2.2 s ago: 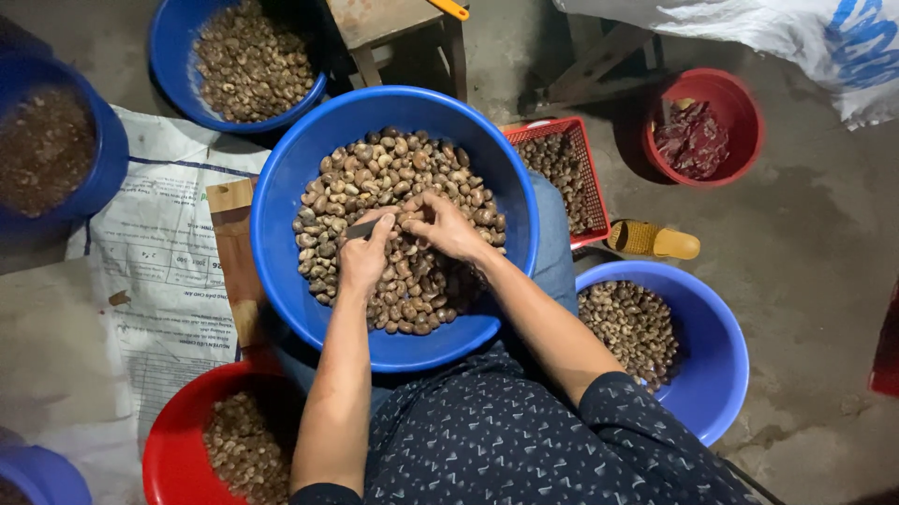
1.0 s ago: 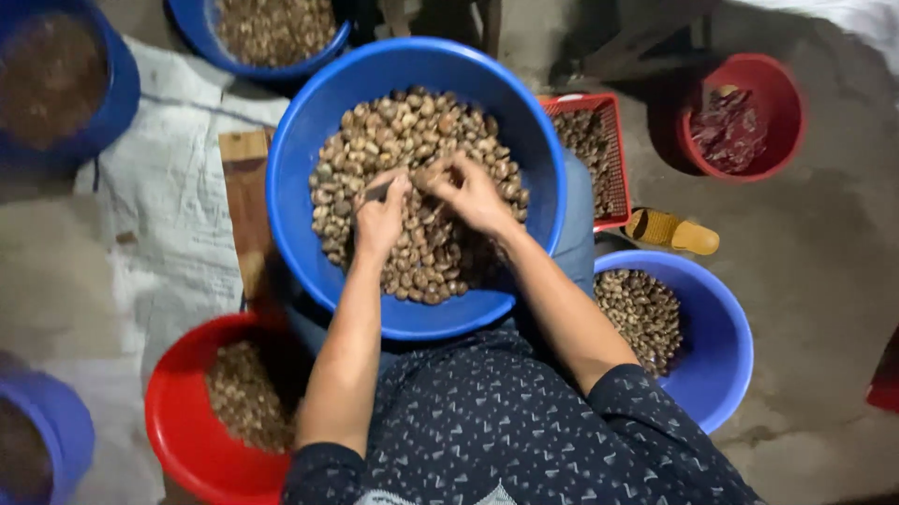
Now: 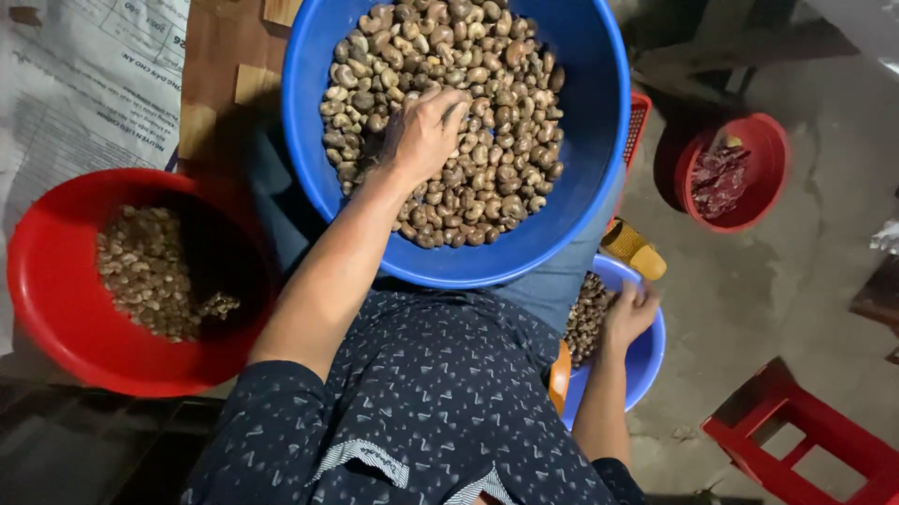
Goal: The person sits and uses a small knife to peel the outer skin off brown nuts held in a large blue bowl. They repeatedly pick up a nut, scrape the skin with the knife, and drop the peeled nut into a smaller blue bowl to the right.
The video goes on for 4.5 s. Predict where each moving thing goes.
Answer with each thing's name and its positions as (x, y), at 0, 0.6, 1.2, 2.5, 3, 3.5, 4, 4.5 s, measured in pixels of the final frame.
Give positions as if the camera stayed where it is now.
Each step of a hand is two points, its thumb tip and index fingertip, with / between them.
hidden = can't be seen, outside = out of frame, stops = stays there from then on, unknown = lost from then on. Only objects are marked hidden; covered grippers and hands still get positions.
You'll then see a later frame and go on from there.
small dark knife: (448, 114) (441, 108) (438, 103) (438, 106) (440, 106) (438, 104) stops
left hand: (465, 106)/(468, 99) (460, 99)/(462, 95) (473, 101)/(484, 97) (477, 105)/(483, 98) (483, 107)/(486, 98) (484, 106)/(488, 99) (475, 102)/(478, 96) (475, 103)/(477, 97)
right hand: (630, 284)/(641, 281) (469, 159)/(483, 142) (486, 125)/(486, 113) (483, 115)/(480, 104) stops

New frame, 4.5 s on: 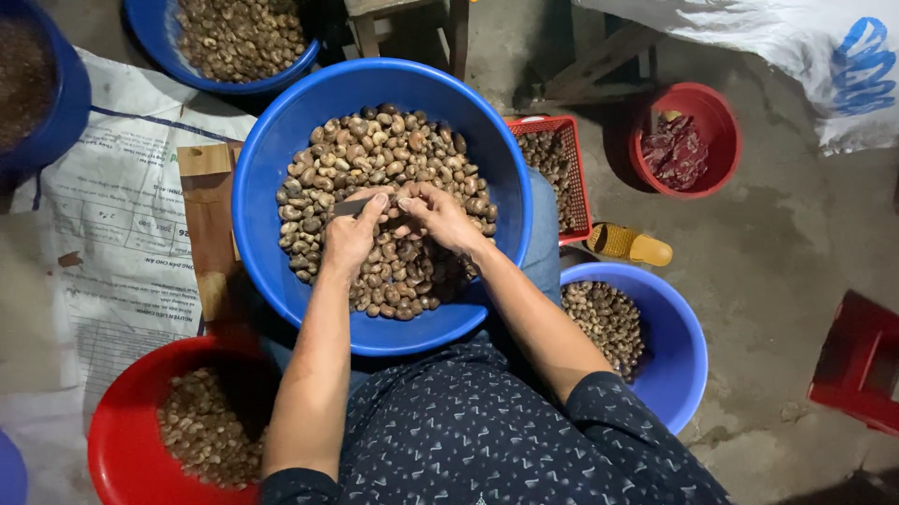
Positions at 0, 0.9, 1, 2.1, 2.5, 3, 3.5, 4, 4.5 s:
small dark knife: (353, 206) (352, 206) (350, 206) (351, 206) (353, 207) (358, 208) (360, 209) (367, 206) (373, 207)
brown nut: (395, 202) (397, 198) (396, 199) (398, 196) (400, 198) (402, 204) (403, 201) (562, 214) hidden
right hand: (400, 202)/(395, 197) (401, 201)/(399, 199) (401, 202)/(398, 199) (404, 199)/(400, 186) (404, 197)/(401, 185) (406, 206)/(399, 184) (407, 209)/(403, 188) (553, 218)/(563, 200) (619, 296)/(634, 292)

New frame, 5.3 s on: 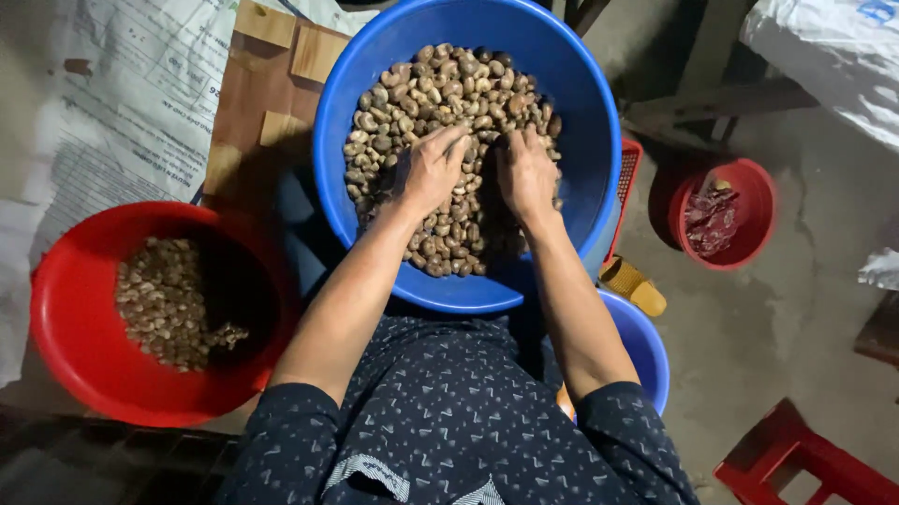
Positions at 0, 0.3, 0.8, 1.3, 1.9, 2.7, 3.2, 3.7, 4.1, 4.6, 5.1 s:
small dark knife: (449, 149) (452, 149) (457, 156) (455, 157) (458, 158) (441, 147) (444, 144) (442, 145) (443, 145) (440, 143) (434, 138)
left hand: (469, 139)/(472, 132) (477, 141)/(478, 133) (488, 150)/(494, 143) (487, 149)/(491, 141) (494, 154)/(496, 148) (477, 143)/(482, 139) (481, 145)/(484, 138) (480, 144)/(483, 136) (482, 144)/(484, 138) (477, 143)/(479, 138) (472, 136)/(474, 129)
right hand: (496, 152)/(509, 143) (491, 143)/(490, 138) (480, 151)/(477, 141) (486, 146)/(480, 140) (488, 150)/(487, 134) (478, 153)/(483, 139) (477, 154)/(485, 140) (477, 155)/(485, 142) (478, 158)/(490, 141) (479, 161)/(490, 146) (482, 160)/(491, 150)

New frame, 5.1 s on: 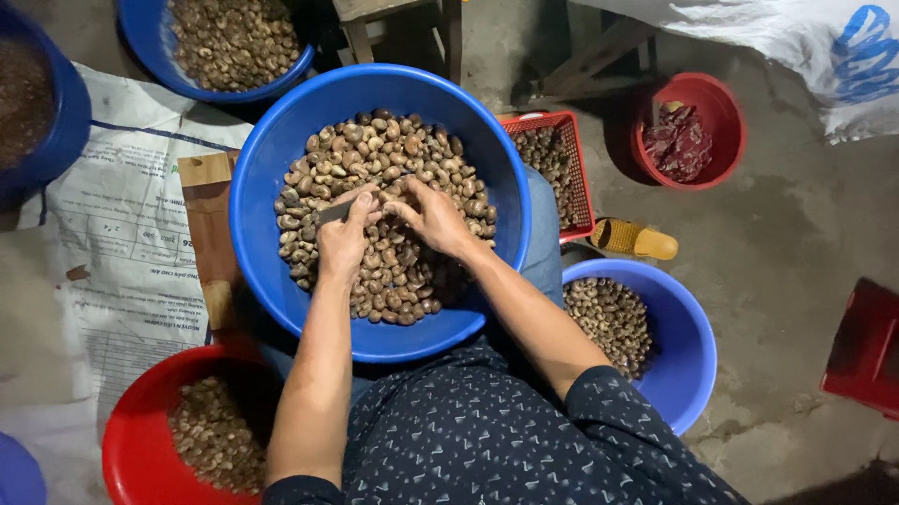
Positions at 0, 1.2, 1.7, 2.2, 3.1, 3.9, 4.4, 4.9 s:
right hand: (392, 209)/(399, 195) (399, 188)/(394, 202) (399, 188)/(395, 200) (397, 192)/(396, 201) (620, 300)/(625, 307) (391, 209)/(391, 189) stops

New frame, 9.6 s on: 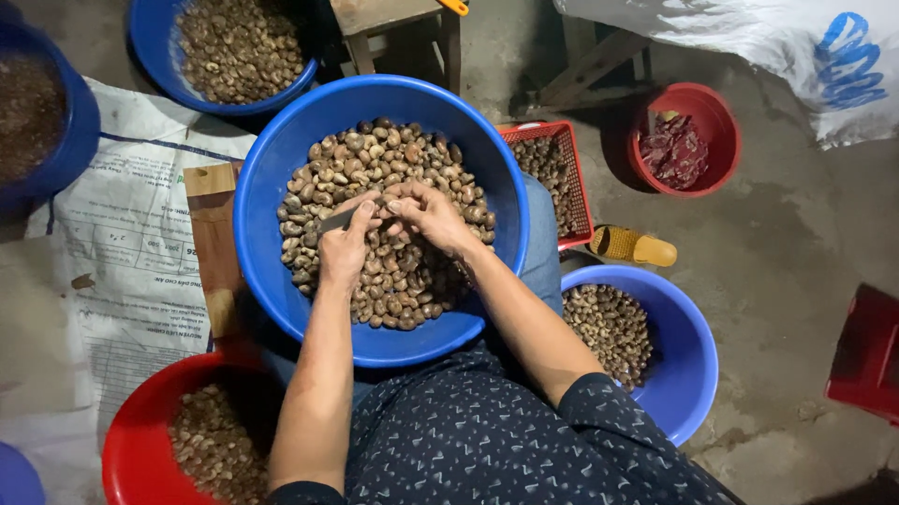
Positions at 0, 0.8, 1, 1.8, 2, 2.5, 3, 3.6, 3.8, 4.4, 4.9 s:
brown nut: (386, 206) (385, 206) (386, 206) (583, 236) hidden hidden hidden hidden hidden hidden hidden
left hand: (371, 202)/(374, 193) (371, 196)/(374, 189) (369, 197)/(371, 189) (357, 200)/(363, 192) (357, 199)/(362, 191) (351, 198)/(358, 187) (345, 196)/(350, 187) (374, 200)/(380, 194) stops
right hand: (391, 203)/(386, 190) (389, 202)/(385, 192) (391, 201)/(386, 192) (589, 232)/(592, 226) (614, 286)/(612, 289) (540, 210)/(535, 203) (373, 224)/(370, 214) (387, 211)/(386, 198) (386, 211)/(384, 201) (387, 207)/(387, 196) (391, 205)/(389, 193)

